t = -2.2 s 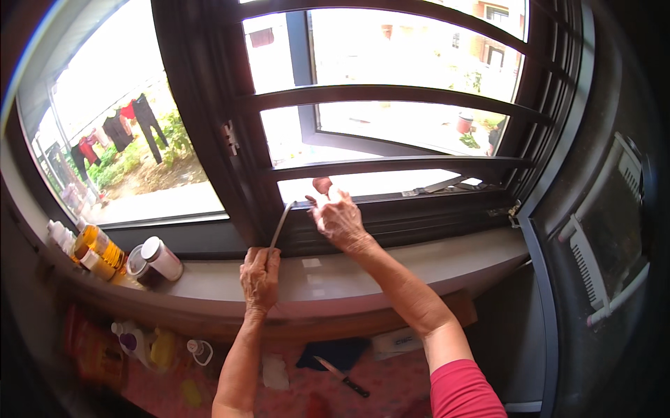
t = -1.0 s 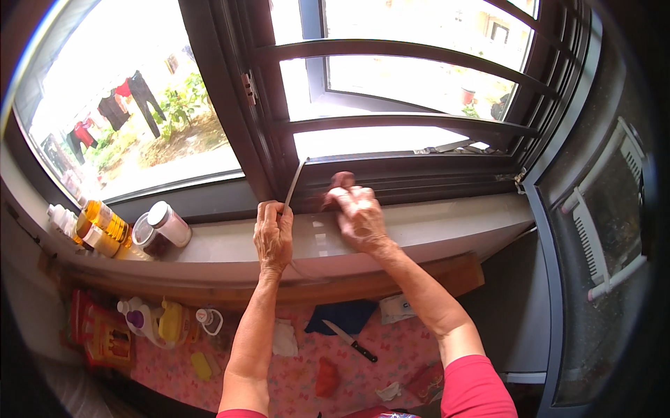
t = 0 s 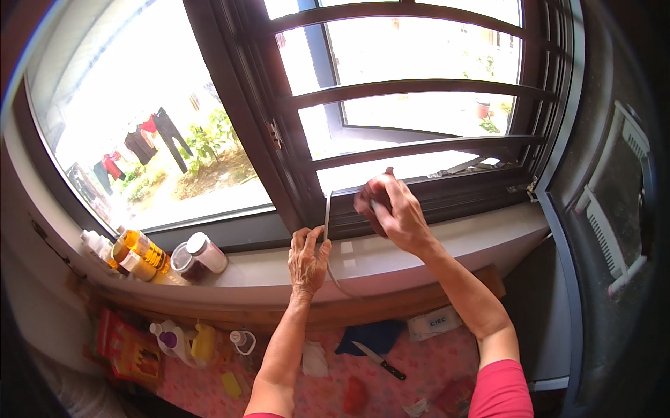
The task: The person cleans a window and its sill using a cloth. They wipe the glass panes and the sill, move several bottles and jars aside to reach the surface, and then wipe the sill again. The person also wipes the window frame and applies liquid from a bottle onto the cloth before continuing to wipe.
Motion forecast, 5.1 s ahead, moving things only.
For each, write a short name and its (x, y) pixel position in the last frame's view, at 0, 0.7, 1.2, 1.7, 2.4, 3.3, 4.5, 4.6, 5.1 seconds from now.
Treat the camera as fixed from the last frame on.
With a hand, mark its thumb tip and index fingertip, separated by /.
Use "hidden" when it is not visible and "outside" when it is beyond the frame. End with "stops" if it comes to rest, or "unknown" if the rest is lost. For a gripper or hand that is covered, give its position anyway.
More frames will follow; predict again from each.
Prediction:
brown cloth: (374, 199) (321, 197) (322, 131) (423, 150) (508, 136) (497, 98) (447, 88) (408, 30) (313, 54)
left hand: (329, 243)/(321, 230) (337, 248)/(302, 226) (336, 248)/(317, 233) (329, 249)/(317, 247) (321, 250)/(310, 249) (329, 251)/(317, 252) (344, 252)/(332, 252) stops
right hand: (378, 203)/(373, 186) (309, 228)/(309, 208) (326, 161)/(316, 144) (430, 155)/(427, 133) (510, 137)/(512, 133) (496, 78)/(497, 82) (444, 74)/(429, 54) (416, 22)/(405, 9) (299, 28)/(314, 12)

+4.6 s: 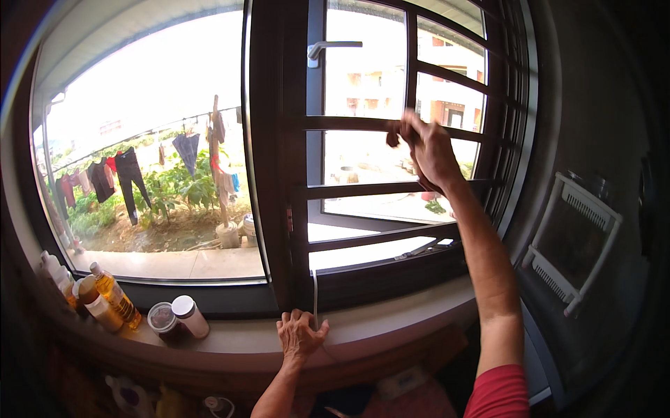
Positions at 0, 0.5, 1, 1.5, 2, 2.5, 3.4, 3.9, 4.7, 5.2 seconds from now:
brown cloth: (406, 141) (328, 149) (369, 125) (438, 119) (423, 127) (444, 140) (422, 102) (424, 136) (498, 150) (478, 135)
left hand: (327, 323)/(315, 323) (324, 322)/(313, 324) (323, 321)/(314, 323) (320, 321)/(311, 324) (311, 323)/(304, 325) (304, 323)/(297, 327) stops
right hand: (414, 135)/(408, 123) (323, 124)/(335, 111) (365, 132)/(355, 107) (430, 108)/(432, 96) (419, 141)/(423, 108) (459, 139)/(458, 123) (407, 129)/(412, 108) (419, 132)/(410, 114) (498, 142)/(499, 131) (477, 137)/(473, 132)

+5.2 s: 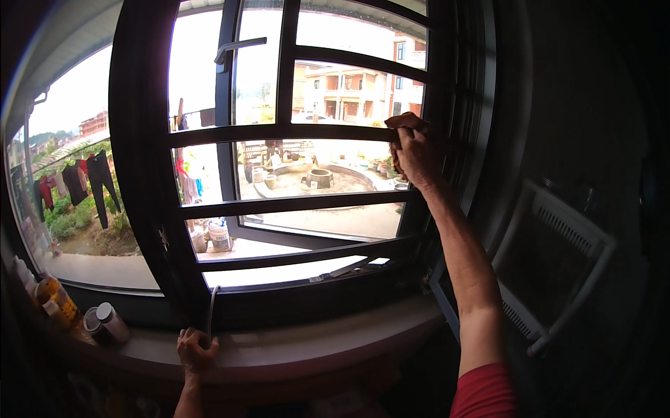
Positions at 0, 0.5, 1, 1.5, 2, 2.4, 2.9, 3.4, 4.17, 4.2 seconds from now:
brown cloth: (402, 134) (319, 63) (397, 84) (421, 92) (286, 96) (208, 137) (186, 203) (158, 324) (233, 310) (249, 293)
left hand: (215, 341)/(207, 343) (219, 341)/(212, 344) (212, 344)/(205, 345) (214, 343)/(206, 345) (219, 340)/(211, 342) (223, 339)/(209, 323) (228, 341)/(211, 323) (224, 336)/(198, 318) (219, 331)/(176, 309) (220, 331)/(177, 309)
right hand: (400, 136)/(395, 131) (312, 51)/(313, 40) (394, 60)/(389, 58) (419, 61)/(420, 60) (264, 107)/(261, 106) (186, 145)/(179, 125) (165, 226)/(167, 190) (164, 329)/(164, 303) (234, 312)/(231, 295) (240, 308)/(239, 291)

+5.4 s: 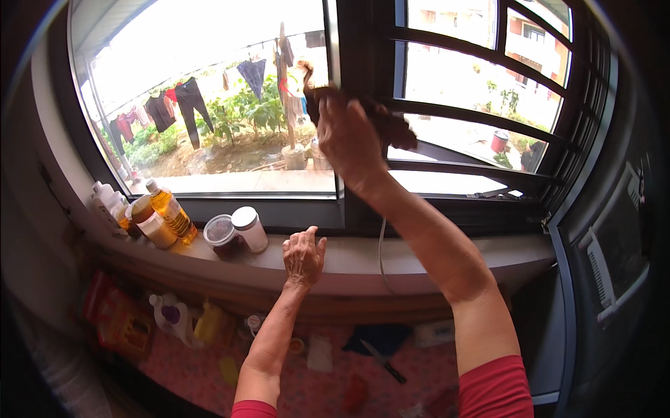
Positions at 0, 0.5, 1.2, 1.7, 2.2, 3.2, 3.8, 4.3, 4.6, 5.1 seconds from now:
brown cloth: (366, 117) (337, 236) (336, 255) (319, 230) (356, 250) (425, 245) (519, 249) (457, 255) (406, 258) (361, 254)
left hand: (326, 240)/(317, 227) (308, 228)/(305, 219) (293, 229)/(300, 220) (298, 232)/(292, 215) (308, 227)/(304, 218) (321, 248)/(309, 221) (313, 247)/(305, 221) (325, 247)/(313, 222) (332, 246)/(316, 222) (333, 245)/(320, 224)
right hand: (335, 134)/(329, 114) (318, 252)/(318, 243) (316, 265)/(316, 251) (292, 250)/(291, 230) (325, 256)/(336, 248) (404, 259)/(404, 248) (504, 243)/(512, 239) (438, 267)/(444, 255) (391, 270)/(392, 260) (340, 254)/(345, 244)

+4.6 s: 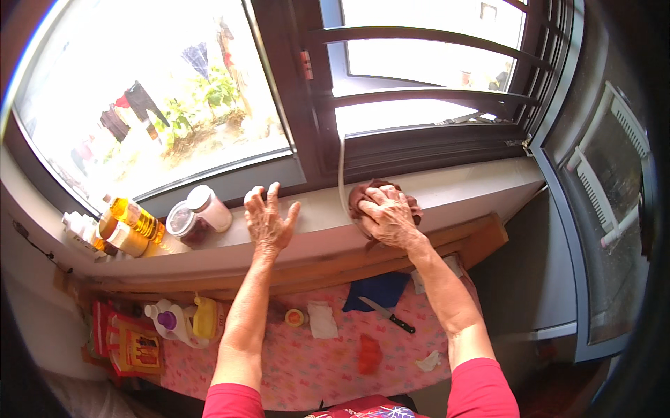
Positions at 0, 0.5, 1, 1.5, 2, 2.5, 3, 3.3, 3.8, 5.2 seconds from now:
brown cloth: (379, 202) (329, 208) (303, 215) (285, 234) (252, 200) (275, 224) (269, 238) (280, 224) (283, 222) (277, 216)
white-lidded pale canister: (209, 208) (209, 208) (209, 208) (213, 225) (218, 334) (224, 351) (252, 378) (279, 355) (294, 342) (275, 341)
clear jar with dark red contents: (188, 224) (188, 224) (188, 224) (188, 224) (188, 224) (188, 224) (188, 224) (188, 224) (188, 224) (248, 368)
left hand: (297, 207)/(275, 186) (296, 205)/(278, 187) (233, 205)/(190, 201) (233, 225)/(195, 213) (231, 337)/(201, 317) (240, 354)/(211, 337) (267, 379)/(244, 367) (288, 358)/(269, 348) (302, 345)/(284, 334) (268, 370)/(235, 362)
right hand: (365, 219)/(364, 207) (307, 213)/(310, 201) (281, 219)/(280, 207) (265, 252)/(258, 244) (234, 203)/(226, 200) (270, 235)/(257, 234) (256, 253)/(254, 236) (262, 220)/(265, 201) (267, 223)/(272, 207) (248, 215)/(258, 199)

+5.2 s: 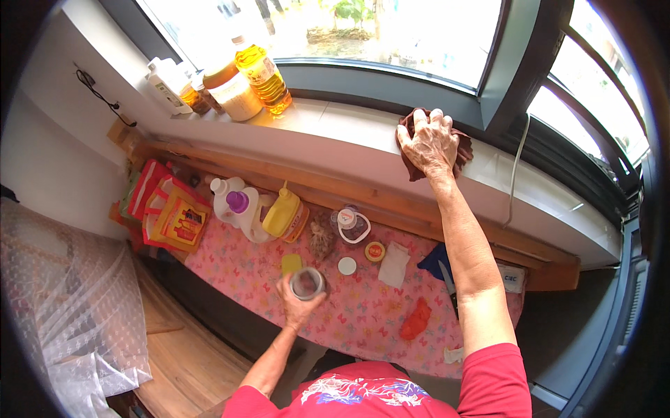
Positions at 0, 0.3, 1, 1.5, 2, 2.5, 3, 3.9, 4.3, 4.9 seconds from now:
brown cloth: (432, 144) (430, 145) (375, 129) (377, 131) (441, 107) (357, 89) (449, 129) (428, 153) (418, 132) (366, 132)
clear jar with dark red contents: (307, 284) (333, 289) (330, 283) stops
left hand: (324, 294)/(293, 271) (344, 298)/(320, 277) (316, 231)/(297, 207) (330, 116)/(326, 104) (341, 119)/(336, 109) (340, 119)/(323, 99) (341, 118)/(327, 103) (349, 115)/(333, 102) (343, 118)/(325, 97) (274, 68)/(234, 57)
right hand: (404, 128)/(418, 118) (406, 127)/(420, 120) (344, 118)/(366, 110) (357, 136)/(361, 124) (420, 93)/(443, 85) (343, 100)/(344, 78) (427, 138)/(437, 122) (423, 172)/(413, 154) (393, 136)/(406, 123) (352, 156)/(353, 132)

